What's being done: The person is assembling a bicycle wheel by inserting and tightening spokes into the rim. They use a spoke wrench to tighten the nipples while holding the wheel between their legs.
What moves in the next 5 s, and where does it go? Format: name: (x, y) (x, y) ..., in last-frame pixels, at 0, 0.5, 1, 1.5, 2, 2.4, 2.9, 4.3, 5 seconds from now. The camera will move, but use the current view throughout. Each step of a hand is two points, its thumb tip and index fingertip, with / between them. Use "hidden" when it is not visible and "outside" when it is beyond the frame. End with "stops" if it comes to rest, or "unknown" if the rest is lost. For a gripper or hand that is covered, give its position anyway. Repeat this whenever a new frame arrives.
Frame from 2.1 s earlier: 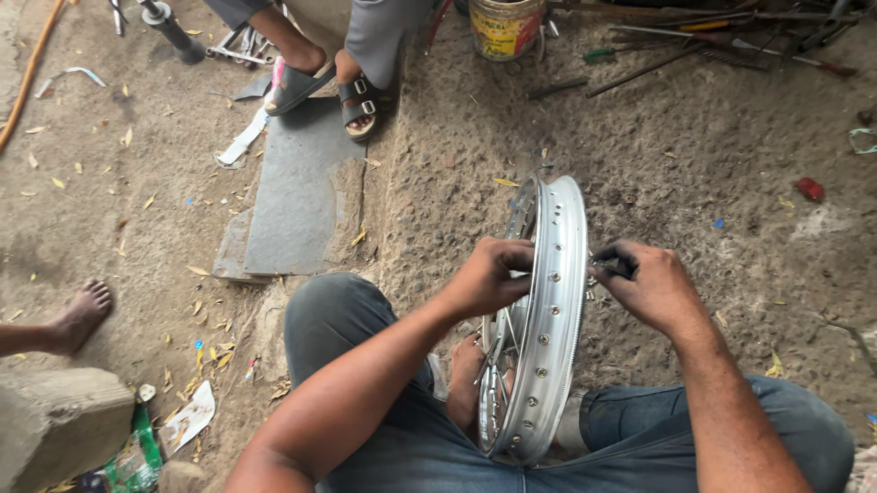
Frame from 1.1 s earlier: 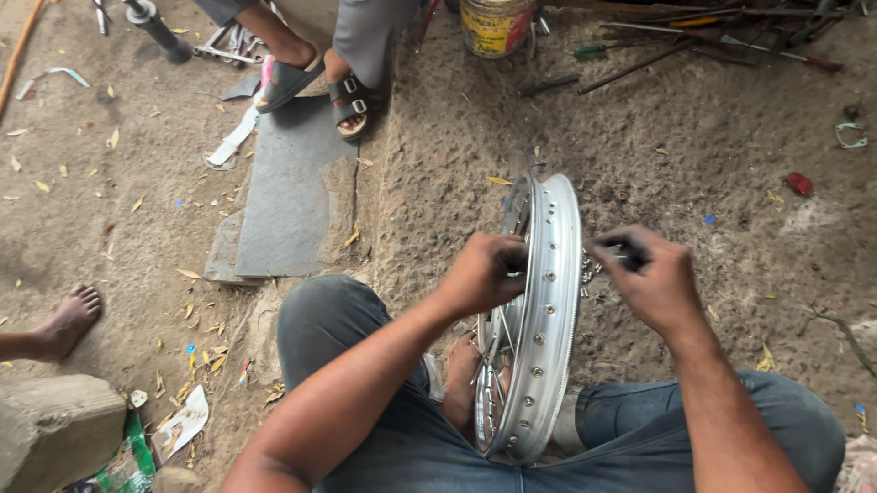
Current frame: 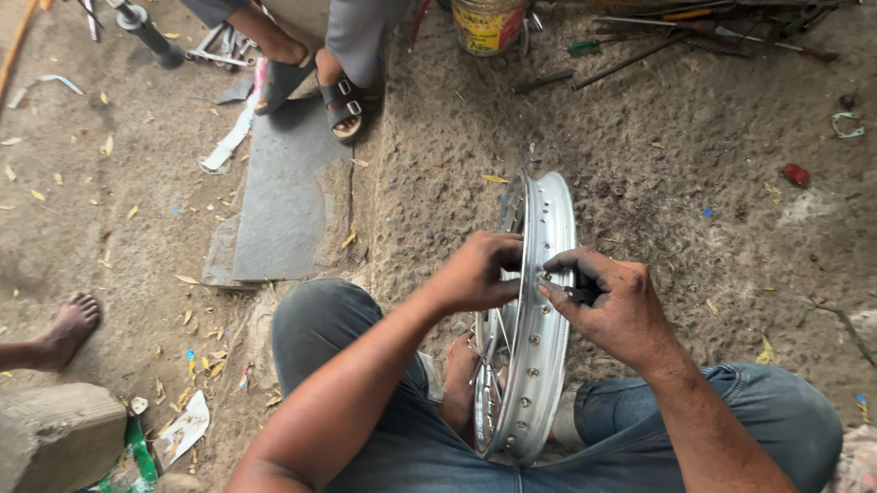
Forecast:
small dark metal spoke tool: (575, 292) (576, 294) (577, 291) (567, 284) (563, 287) (563, 281) (570, 292) (566, 288) (555, 281)
left hand: (530, 289)/(541, 274) (533, 277)/(530, 260) (528, 271)/(527, 258) (517, 277)/(512, 251) (515, 301)/(526, 277) (522, 274)/(537, 265) (526, 286)/(543, 274) stops

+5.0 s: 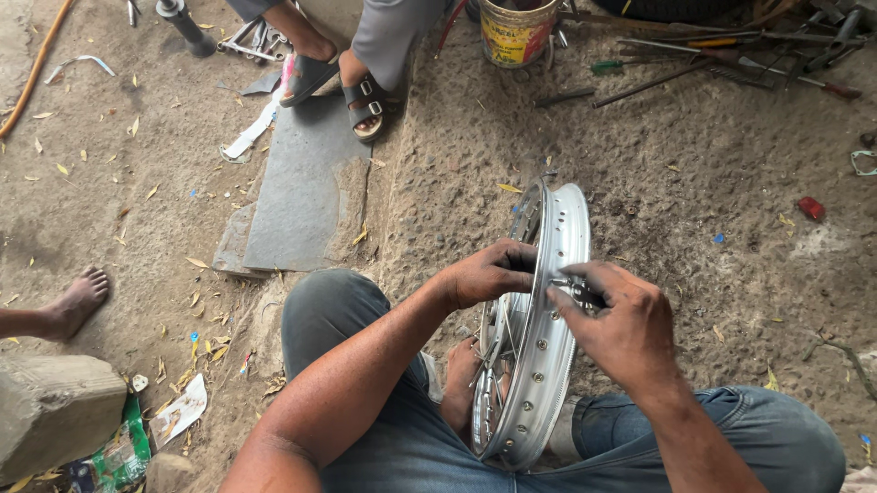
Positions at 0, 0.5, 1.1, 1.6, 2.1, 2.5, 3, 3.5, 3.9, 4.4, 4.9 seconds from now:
silver spoked wheel rim: (534, 326) (534, 324) (542, 316) (528, 289) (528, 306) (530, 309) (534, 308) (535, 310) (535, 310) (543, 308) (542, 299)
small dark metal spoke tool: (573, 285) (641, 261) hidden hidden hidden hidden hidden hidden hidden hidden hidden
left hand: (543, 284)/(557, 277) (511, 223)/(521, 217) (540, 307)/(552, 298) (542, 247)/(546, 238) (542, 248)/(543, 241) (550, 242)/(547, 243) (549, 246)/(550, 245) (551, 247)/(553, 250) (551, 252)/(556, 251) (558, 245)/(563, 238) (559, 237)/(560, 232)
right hand: (560, 292)/(562, 279) (622, 264)/(631, 266) (609, 260)/(627, 257) (569, 317)/(578, 317) (526, 368)/(521, 353) (531, 376)/(519, 341) (535, 380)/(527, 347) (539, 386)/(533, 354) (539, 387)/(535, 352) (543, 388)/(532, 354) (540, 389)/(532, 359)

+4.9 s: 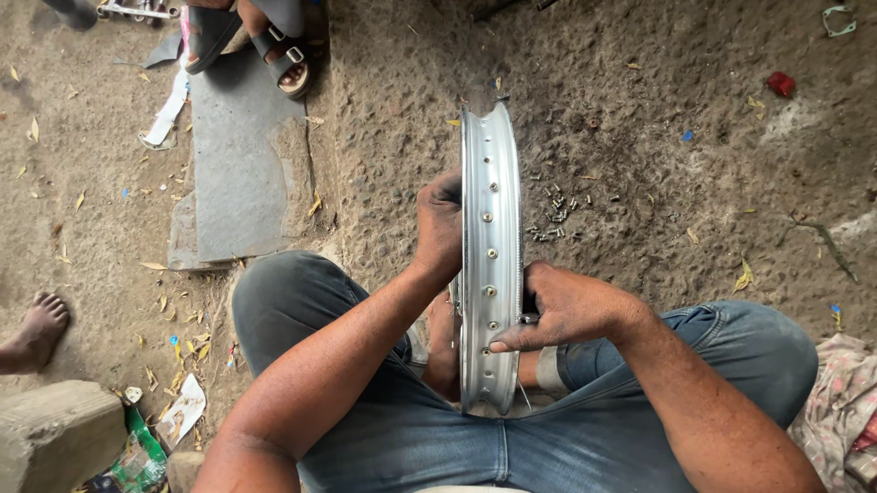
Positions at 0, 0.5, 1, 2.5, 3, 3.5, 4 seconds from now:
silver spoked wheel rim: (489, 260) (490, 260) (492, 261) (490, 278) stops
small dark metal spoke tool: hidden hidden hidden (539, 292) (517, 220) (510, 201) (497, 210)
left hand: (497, 191)/(498, 185) (494, 190)/(493, 187) (496, 196)/(496, 188) (495, 200)/(494, 182) (473, 225)/(452, 209) (479, 214)/(478, 209) (473, 222)/(475, 215)
right hand: (500, 353)/(493, 321) (503, 353)/(497, 319) (502, 353)/(496, 321) (504, 311)/(509, 283) (492, 219)/(496, 193) (489, 211)/(500, 189) (489, 207)/(490, 187)

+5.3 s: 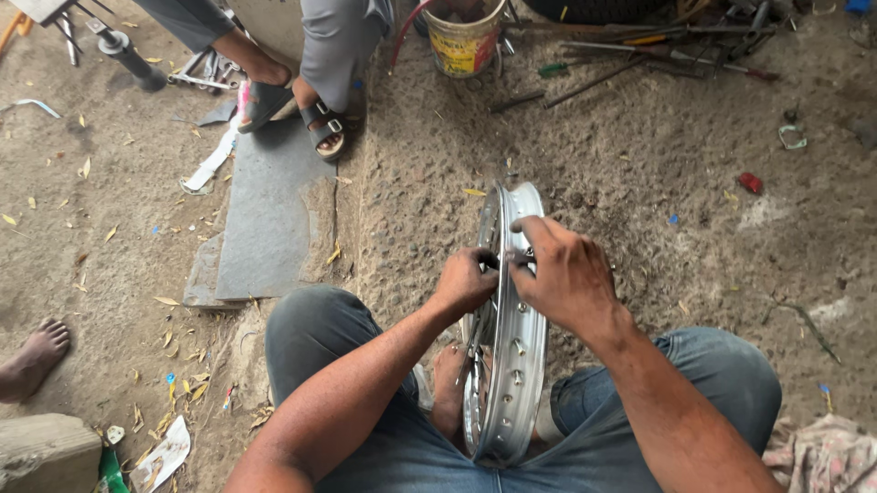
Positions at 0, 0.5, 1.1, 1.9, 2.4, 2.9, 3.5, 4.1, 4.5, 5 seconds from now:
silver spoked wheel rim: (507, 323) (507, 327) (479, 312) (494, 320) (509, 324) (508, 321) (511, 322) (510, 293) (514, 296) (524, 306)
small dark metal spoke tool: (521, 257) (522, 263) (482, 254) (508, 244) (512, 251) (514, 247) (529, 253) (549, 260) (566, 265) (585, 271)
left hand: (494, 273)/(495, 268) (496, 273)/(495, 268) (465, 266)/(469, 269) (478, 259)/(482, 256) (500, 268)/(497, 258) (499, 266)/(496, 258) (501, 266)/(495, 259) (508, 260)/(495, 248) (501, 254)/(493, 249) (525, 240)/(522, 230)
right hand: (519, 256)/(520, 228) (522, 258)/(519, 235) (505, 259)/(505, 240) (510, 252)/(524, 215) (522, 244)/(521, 226) (521, 240)/(519, 229) (522, 240)/(526, 234) (594, 251)/(594, 248) (574, 246)/(601, 273) (556, 273)/(557, 266)

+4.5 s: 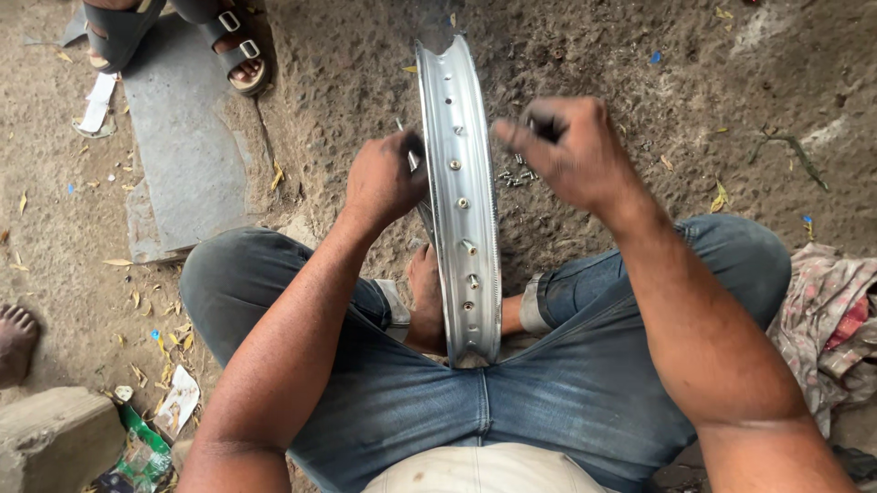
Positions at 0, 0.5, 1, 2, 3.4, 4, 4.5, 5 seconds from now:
silver spoked wheel rim: (459, 203) (458, 215) (459, 185) (462, 137) (465, 122) (439, 158) (441, 148) (445, 174)
small dark metal spoke tool: (492, 155) (515, 157) hidden hidden hidden (801, 162) (473, 256) (506, 238)
left hand: (432, 159)/(424, 155) (439, 137)/(435, 124) unknown
right hand: (502, 128)/(543, 153) (482, 169)/(484, 159) (507, 129)/(500, 127) (378, 328)/(368, 313) unknown

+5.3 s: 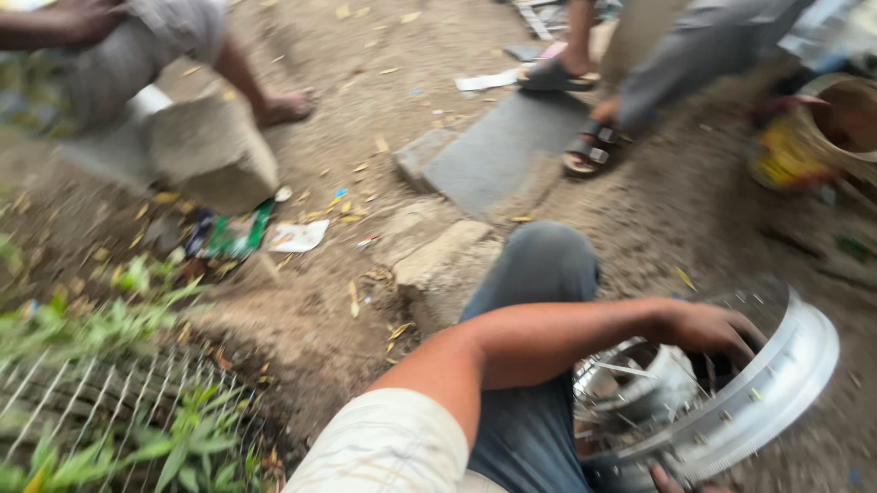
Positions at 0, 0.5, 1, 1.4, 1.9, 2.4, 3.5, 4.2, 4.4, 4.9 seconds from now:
silver spoked wheel rim: (706, 390) (706, 394) (697, 408) (694, 409) (693, 412) (710, 415) (700, 414) stops
small dark metal spoke tool: (666, 461) (672, 482) outside outside outside outside outside outside outside outside
left hand: (752, 365)/(766, 373) (756, 388)/(770, 386) (754, 386)/(768, 394) (747, 395)/(756, 391) (738, 394)/(747, 408) (739, 397)/(755, 403) (721, 387)/(740, 400) (740, 388)/(756, 392) (738, 392)/(763, 397) (752, 393)/(750, 388)
right hand: (633, 440)/(648, 460) (636, 467)/(648, 479) (650, 482)/(659, 479) (637, 486)/outside (636, 489)/outside (641, 486)/(636, 479) (639, 488)/(636, 475) (643, 490)/(642, 482) (640, 491)/(639, 477) (639, 488)/(636, 483)

